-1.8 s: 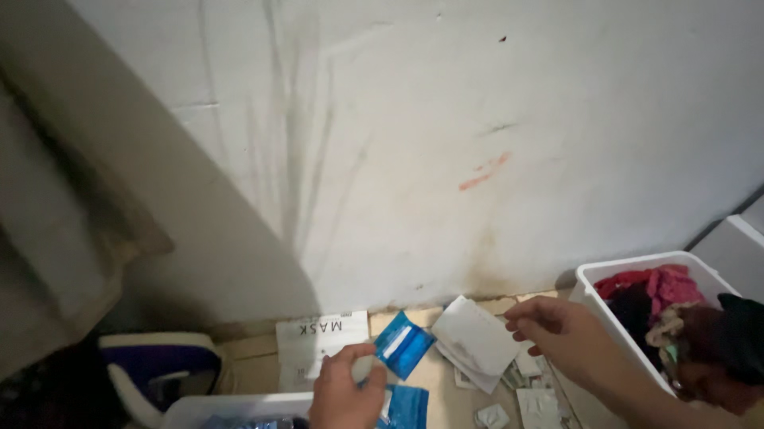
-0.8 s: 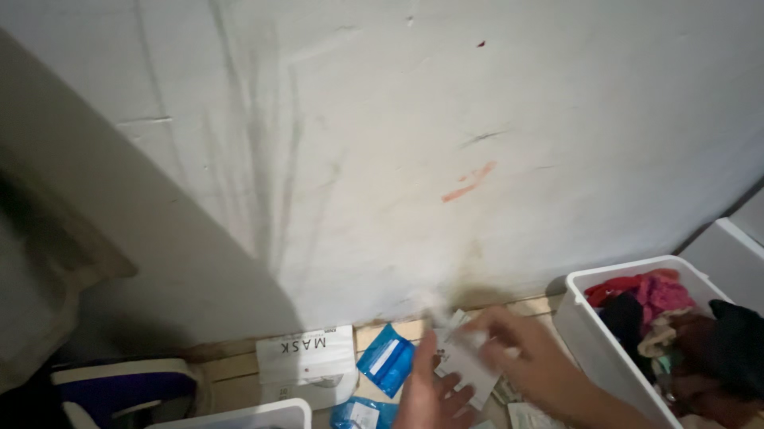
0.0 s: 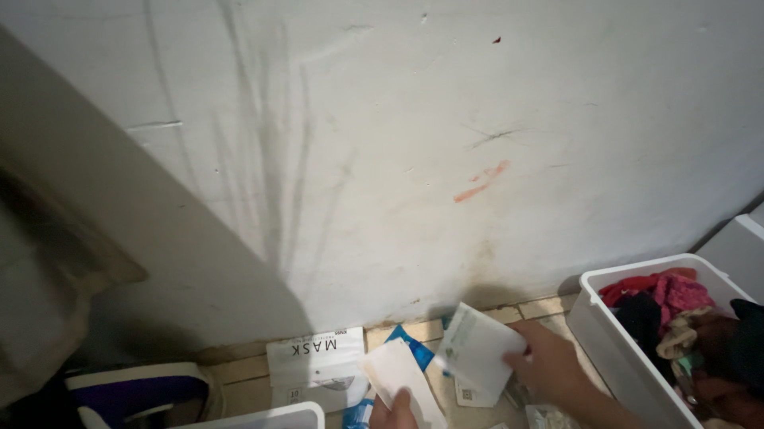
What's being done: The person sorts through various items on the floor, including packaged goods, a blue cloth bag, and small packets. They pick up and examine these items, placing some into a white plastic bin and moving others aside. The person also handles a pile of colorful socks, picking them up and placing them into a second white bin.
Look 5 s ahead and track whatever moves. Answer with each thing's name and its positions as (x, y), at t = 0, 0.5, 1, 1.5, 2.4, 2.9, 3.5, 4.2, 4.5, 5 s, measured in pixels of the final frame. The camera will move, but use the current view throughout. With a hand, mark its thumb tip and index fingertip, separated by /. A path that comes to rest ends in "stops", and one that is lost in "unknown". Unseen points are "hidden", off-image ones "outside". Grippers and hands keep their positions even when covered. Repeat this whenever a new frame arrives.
plain white envelope: (396, 378) (455, 391) hidden hidden hidden hidden hidden hidden hidden hidden
white envelope with green logo: (480, 352) (431, 334) (415, 333) (325, 382) outside (295, 415) outside hidden hidden hidden
left hand: (403, 391)/(394, 368) (407, 337)/(419, 322) (399, 325)/(399, 313) outside/(268, 407) outside/(249, 402) outside/(276, 404) outside outside/(269, 413) outside/(278, 397) (309, 379)/(303, 340)
right hand: (507, 361)/(511, 328) (467, 339)/(467, 328) (441, 324)/(437, 318) (355, 375)/(366, 323) outside (327, 375)/(308, 373) outside outside (344, 355)/(335, 355) (405, 368)/(390, 350)

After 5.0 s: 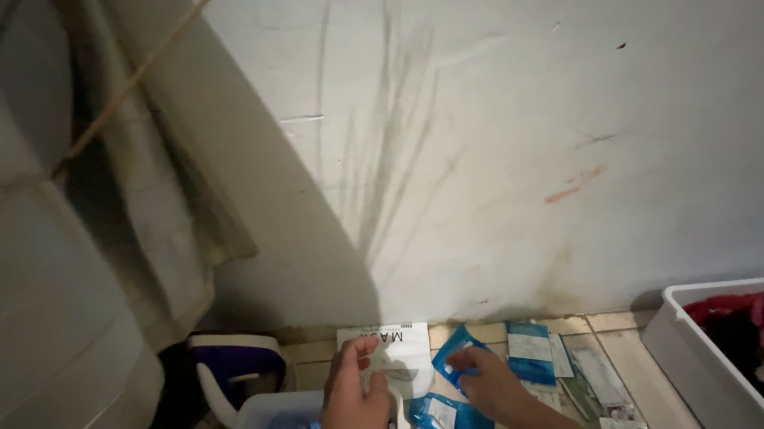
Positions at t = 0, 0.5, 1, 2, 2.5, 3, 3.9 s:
white MASK package: (394, 355) (371, 351) (439, 314) (462, 332) (517, 387) (525, 389) (525, 389)
crumpled blue zip bag with white label: (445, 414) (445, 414) (445, 414) (511, 402) (533, 343) stops
small white barcode packet: hidden hidden hidden hidden (431, 418) (425, 402) (445, 375)
left hand: (379, 377)/(374, 339) (390, 379)/(382, 342) (447, 366)/(405, 290) (417, 335)/(376, 297) (494, 410)/(455, 356) (428, 408)/(427, 394) (442, 417)/(424, 368)
right hand: (466, 378)/(450, 360) (429, 383)/(412, 367) (470, 329)/(463, 327) (515, 400)/(510, 379) (547, 348)/(544, 345) (568, 365)/(560, 355) (563, 424)/(565, 420)

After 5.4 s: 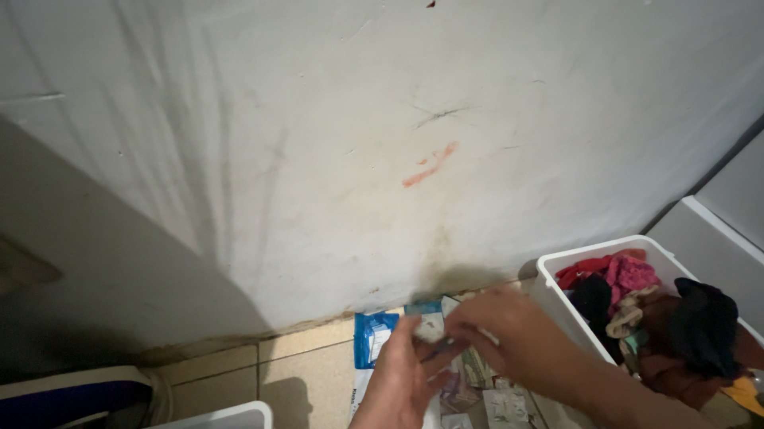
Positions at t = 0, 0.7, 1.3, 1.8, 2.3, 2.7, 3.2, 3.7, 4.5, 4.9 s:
small white barcode packet: (427, 330) (413, 367) (411, 378) (403, 369) (393, 352) (386, 344) (396, 329) (375, 357) (360, 365) (361, 365)
clear packet with white strip: hidden (488, 349) (484, 342) (459, 347) (442, 326) (440, 323) (434, 308) (398, 349) (381, 359) (383, 357)
left hand: (411, 317)/(422, 334) (414, 361)/(411, 370) (410, 389)/(400, 369) (432, 367)/(430, 360) (426, 359)/(412, 371) (414, 342)/(403, 343) (413, 323)/(415, 322) (395, 359)/(381, 348) (377, 364)/(360, 360) (379, 365)/(362, 358)
right hand: (457, 331)/(452, 326) (485, 368)/(495, 322) (489, 362)/(504, 364) (473, 355)/(476, 354) (457, 333)/(456, 342) (461, 325)/(456, 311) (450, 314)/(451, 308) (454, 389)/(435, 370) (408, 370)/(442, 339) (441, 349)/(448, 330)

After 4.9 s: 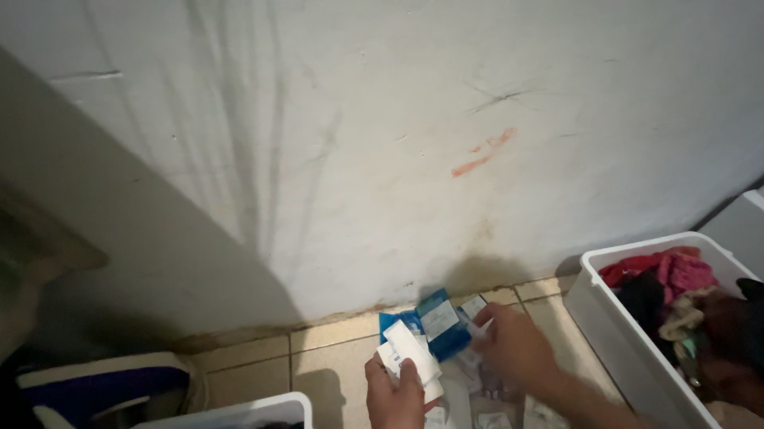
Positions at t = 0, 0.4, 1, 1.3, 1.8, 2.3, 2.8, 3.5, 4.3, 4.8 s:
small white barcode packet: (393, 359) (412, 347) outside outside hidden hidden hidden hidden hidden hidden
clear packet with white strip: (413, 352) (435, 354) outside hidden hidden hidden hidden hidden hidden hidden
spouted white and green sachet: (475, 328) (495, 298) (337, 371) outside outside outside hidden hidden hidden hidden
silver foil pill strip: (543, 416) (543, 416) (543, 416) (543, 416) (543, 416) (543, 416) (543, 416) (529, 417) (524, 405) (503, 383)
crumpled gold foil pill strip: hidden hidden hidden hidden hidden outside outside outside (564, 417) (535, 386)
left hand: (408, 360)/(391, 351) (422, 353)/(425, 341) outside outside outside outside outside outside/(495, 419) (511, 418)/(498, 414) (501, 398)/(495, 381)
right hand: (475, 346)/(482, 327) (523, 306)/(531, 298) (365, 397)/(360, 343) outside/(289, 405) outside outside outside (565, 419)/(551, 407) outside (525, 403)/(534, 378)

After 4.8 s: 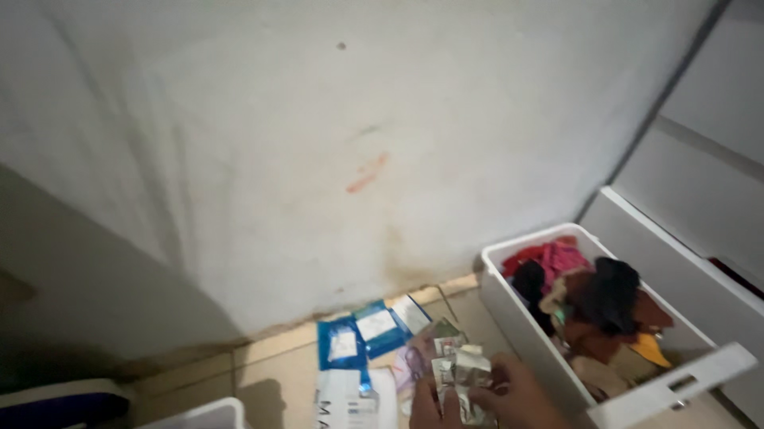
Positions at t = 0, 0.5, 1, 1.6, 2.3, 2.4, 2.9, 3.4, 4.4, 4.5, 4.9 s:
blue zip bag with white stripe: hidden hidden (339, 341) (339, 341) (339, 341) (339, 341) (361, 333) (354, 341) (351, 349) (353, 354) (348, 361)
crumpled blue zip bag with white label: (343, 346) (353, 346) (362, 379) (330, 368) (328, 372) (354, 388) (309, 402) stops
silver foil pill strip: (451, 375) (442, 341) (434, 323) (437, 386) (434, 374) (436, 374) (422, 374) (431, 371) (460, 362) stops
crumpled gold foil pill strip: (473, 372) (463, 319) (448, 304) (444, 352) (422, 321) (432, 327) (414, 359) (424, 365) (408, 292) (415, 278) (417, 300)
left hand: (450, 389)/(444, 375) (372, 379)/(359, 353) (366, 395)/(344, 394) (332, 374)/(318, 374) (344, 390)/(345, 371) (351, 384)/(346, 384) (370, 352)/(353, 349) (363, 356)/(354, 354) (398, 356)/(372, 324) (405, 366)/(375, 325) (406, 369)/(368, 322)
right hand: (470, 390)/(479, 367) (454, 337)/(455, 340) (448, 324)/(454, 303) (456, 370)/(454, 347) (439, 324)/(439, 326) (446, 333)/(450, 333) (440, 391)/(431, 351) (445, 377)/(449, 362) (425, 304)/(427, 306) (425, 294)/(427, 294) (418, 316)/(425, 317)

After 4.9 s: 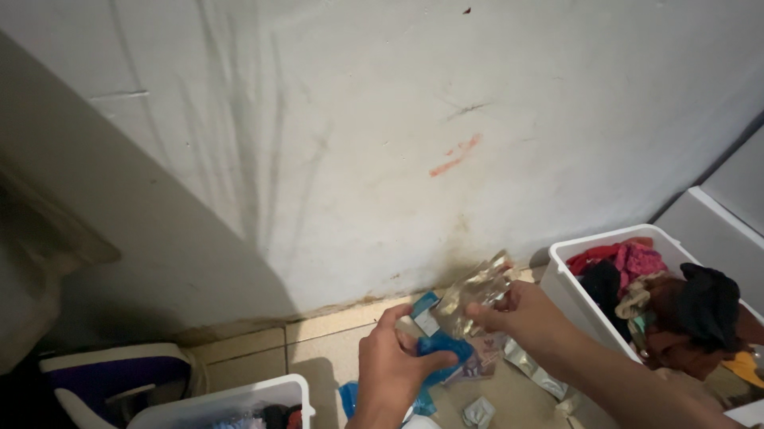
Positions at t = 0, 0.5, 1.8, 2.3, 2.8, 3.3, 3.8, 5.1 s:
blue zip bag with white stripe: (439, 360) (445, 371) (477, 384) (466, 391) (479, 399) (482, 383) (476, 377) (478, 394)
silver foil pill strip: (534, 369) (534, 369) (534, 369) (530, 362) (510, 364) (504, 352) (492, 310) (490, 340)
crumpled gold foil pill strip: (475, 294) (477, 314) (468, 360) hidden hidden hidden hidden hidden
left hand: (455, 364)/(413, 311) (457, 359)/(425, 318) (467, 357)/(442, 319) (445, 356)/(440, 341) (459, 371)/(461, 374) (455, 335)/(464, 339) (449, 332)/(459, 324) (465, 353)/(463, 354)
right hand: (468, 310)/(471, 311) (472, 332)/(473, 332) (469, 319)/(475, 323) (520, 342)/(510, 321) (534, 370)/(528, 343) (488, 354)/(462, 324) (485, 318)/(486, 313) (488, 365)/(477, 337)

